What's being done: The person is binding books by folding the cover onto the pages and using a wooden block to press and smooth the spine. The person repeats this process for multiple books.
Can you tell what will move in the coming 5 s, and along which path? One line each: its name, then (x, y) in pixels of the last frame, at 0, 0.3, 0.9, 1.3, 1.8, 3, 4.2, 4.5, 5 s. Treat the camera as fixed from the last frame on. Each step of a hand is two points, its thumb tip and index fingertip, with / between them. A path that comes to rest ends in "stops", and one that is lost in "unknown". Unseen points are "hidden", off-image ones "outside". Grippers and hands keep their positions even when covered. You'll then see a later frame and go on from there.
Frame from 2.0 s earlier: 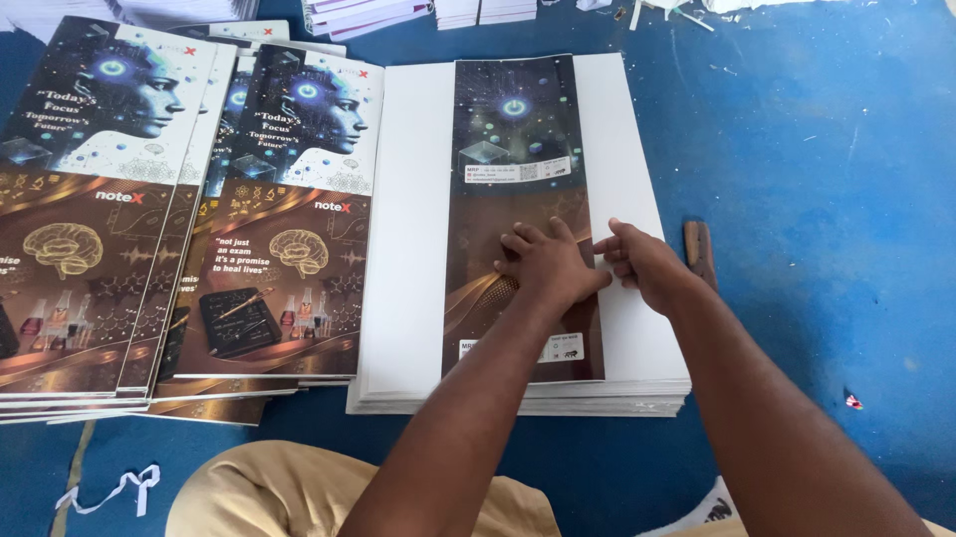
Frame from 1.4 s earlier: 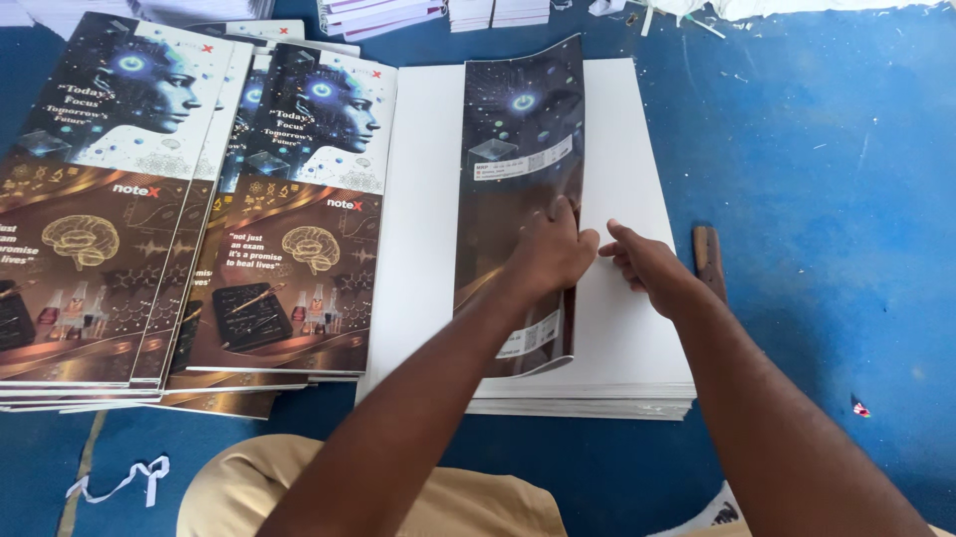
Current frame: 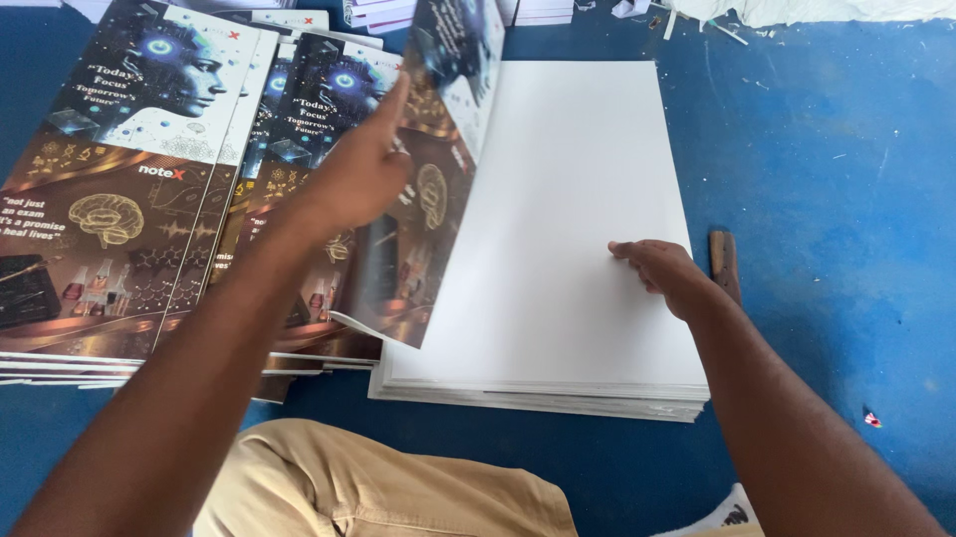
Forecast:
folded noteX book with glossy cover: (433, 161) (370, 169) (320, 177) (322, 174) (318, 180) (324, 172) stops
left hand: (398, 160)/(392, 76) (336, 163)/(329, 90) (268, 198)/(258, 136) (256, 214)/(250, 171) (276, 237)/(257, 198) (449, 241)/(435, 207) (455, 243)/(442, 209) (455, 240)/(442, 209) (454, 239)/(423, 204)
right hand: (611, 247)/(623, 259) (610, 248)/(620, 262) (607, 252)/(618, 262) (608, 251)/(619, 262) (599, 254)/(615, 262) (599, 263)/(614, 263) (605, 263)/(648, 237) (638, 260)/(663, 234) (628, 260)/(704, 244)

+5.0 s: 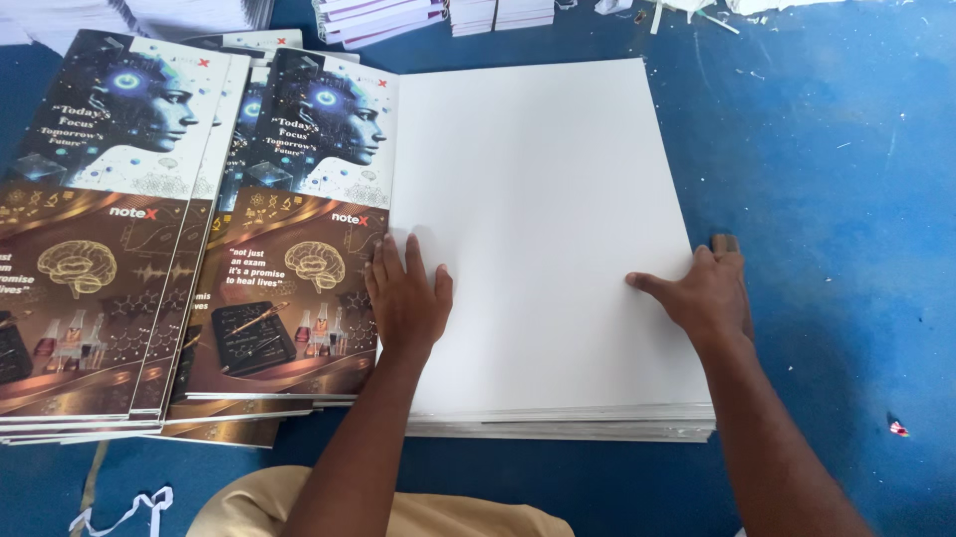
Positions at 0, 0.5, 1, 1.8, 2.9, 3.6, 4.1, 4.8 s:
white pages with glossy noteX cover: (533, 230) (533, 230) (542, 230) (541, 233) (539, 235) (539, 231) (541, 235) (552, 235)
left hand: (441, 268)/(408, 234) (442, 270)/(411, 240) (441, 270)/(409, 239) (417, 253)/(393, 234) (401, 250)/(383, 236) (399, 248)/(388, 232) (405, 251)/(394, 245) (412, 252)/(400, 246)
right hand: (622, 279)/(700, 258) (631, 284)/(696, 261) (668, 256)/(702, 245) (668, 263)/(686, 242) (670, 264)/(686, 243) (668, 261)/(684, 241) (674, 257)/(690, 238) (693, 252)/(705, 238)

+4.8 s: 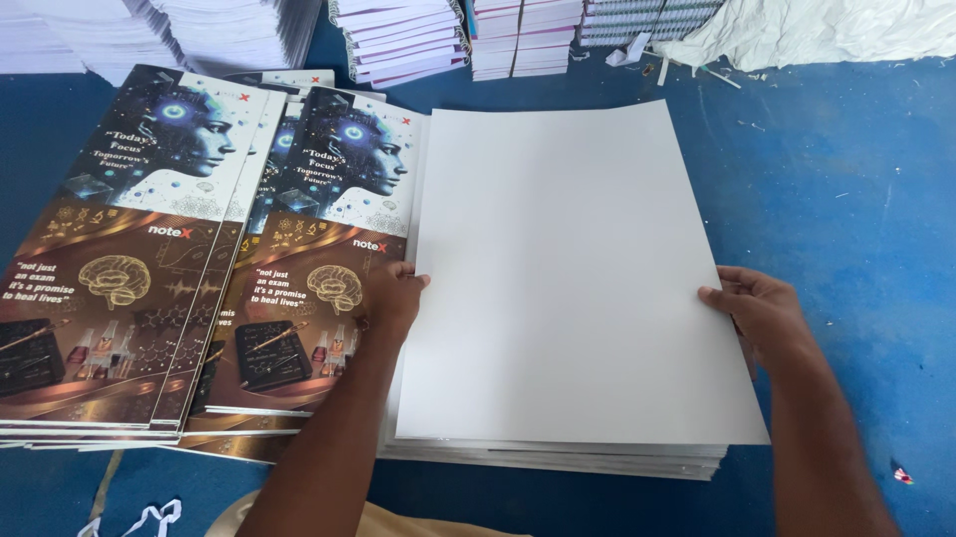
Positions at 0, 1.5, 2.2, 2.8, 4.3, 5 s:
white pages with glossy noteX cover: (565, 265) (566, 267) (565, 264) (564, 265) (628, 260) (617, 263)
left hand: (428, 278)/(416, 271) (444, 334)/(427, 329) (429, 365)/(421, 355) (431, 363)/(412, 354) (481, 333)/(471, 312) (475, 333)/(479, 312)
right hand: (703, 289)/(715, 274) (707, 296)/(709, 284) (709, 299)/(714, 288) (706, 296)/(708, 285) (783, 238)/(783, 227) (735, 238)/(754, 221)

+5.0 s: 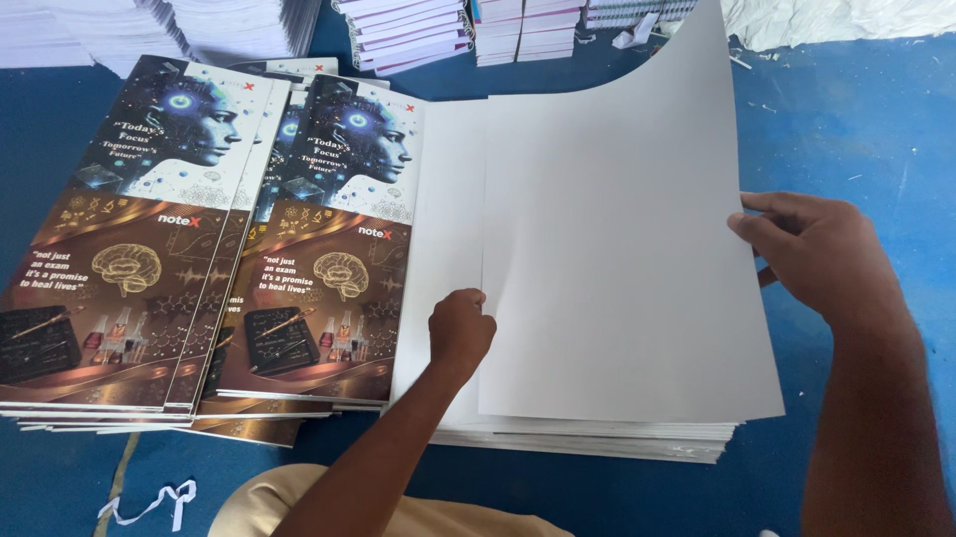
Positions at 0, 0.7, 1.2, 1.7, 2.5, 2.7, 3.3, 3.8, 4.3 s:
white pages with glossy noteX cover: (620, 249) (599, 248) (594, 250) (608, 244) (577, 231) (575, 232) (572, 228) (568, 231) (563, 237)
left hand: (478, 320)/(482, 300) (481, 305)/(487, 279) (500, 304)/(502, 298) (509, 274)/(510, 261) (516, 233)/(515, 264) (532, 246)/(514, 271) (523, 243)/(512, 260) (521, 252)/(492, 257) (509, 271)/(486, 265)
right hand: (739, 223)/(758, 206) (673, 231)/(698, 210) (663, 237)/(648, 209) (612, 254)/(593, 225) (554, 285)/(545, 258) (549, 280)/(539, 255) (589, 229)/(612, 184) (577, 239)/(610, 189) (567, 248)/(598, 195)

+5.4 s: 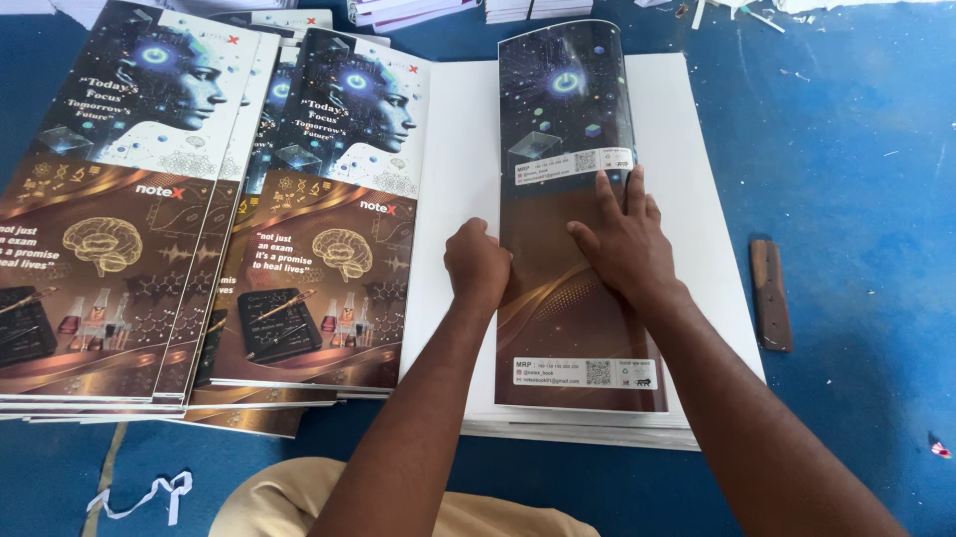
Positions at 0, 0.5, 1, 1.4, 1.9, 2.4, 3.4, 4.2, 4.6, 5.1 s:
brown wooden block: (771, 294) (771, 294) (771, 294) (771, 294) (771, 294) (771, 294) hidden (778, 282) (697, 228) (652, 265)
left hand: (502, 250)/(483, 226) (514, 240)/(498, 215) (537, 240)/(536, 234) (561, 276)/(536, 230) (570, 317)/(562, 208) (568, 316)/(561, 203) stops
right hand: (570, 227)/(603, 171) (572, 228)/(603, 172) (573, 226)/(603, 182) (576, 229)/(604, 186) (573, 231)/(603, 189) (573, 230)/(601, 187) (694, 210)/(693, 210) (760, 286)/(785, 281) (700, 241)/(678, 218) (647, 281)/(633, 251)

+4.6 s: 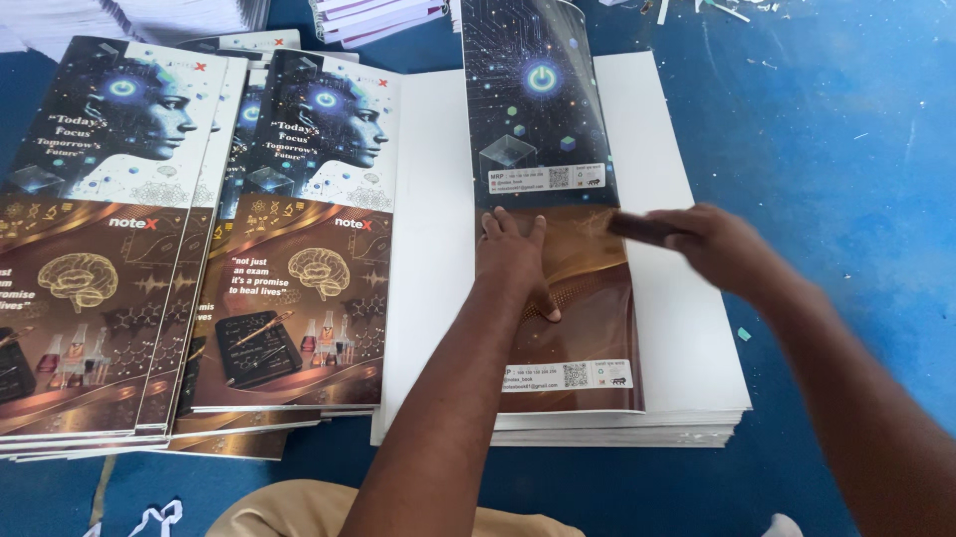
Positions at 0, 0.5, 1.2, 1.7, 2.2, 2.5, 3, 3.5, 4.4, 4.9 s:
brown wooden block: (654, 233) (615, 272) (611, 206) (610, 181) (609, 150) (610, 137) (608, 115) (606, 97) (602, 59) (600, 50)
right hand: (671, 240)/(649, 219) (624, 284)/(608, 255) (621, 220)/(614, 192) (619, 197)/(613, 167) (618, 169)/(617, 141) (616, 158)/(617, 130) (613, 138)/(619, 111) (611, 123)/(617, 98) (607, 86)/(616, 60) (606, 77)/(615, 50)

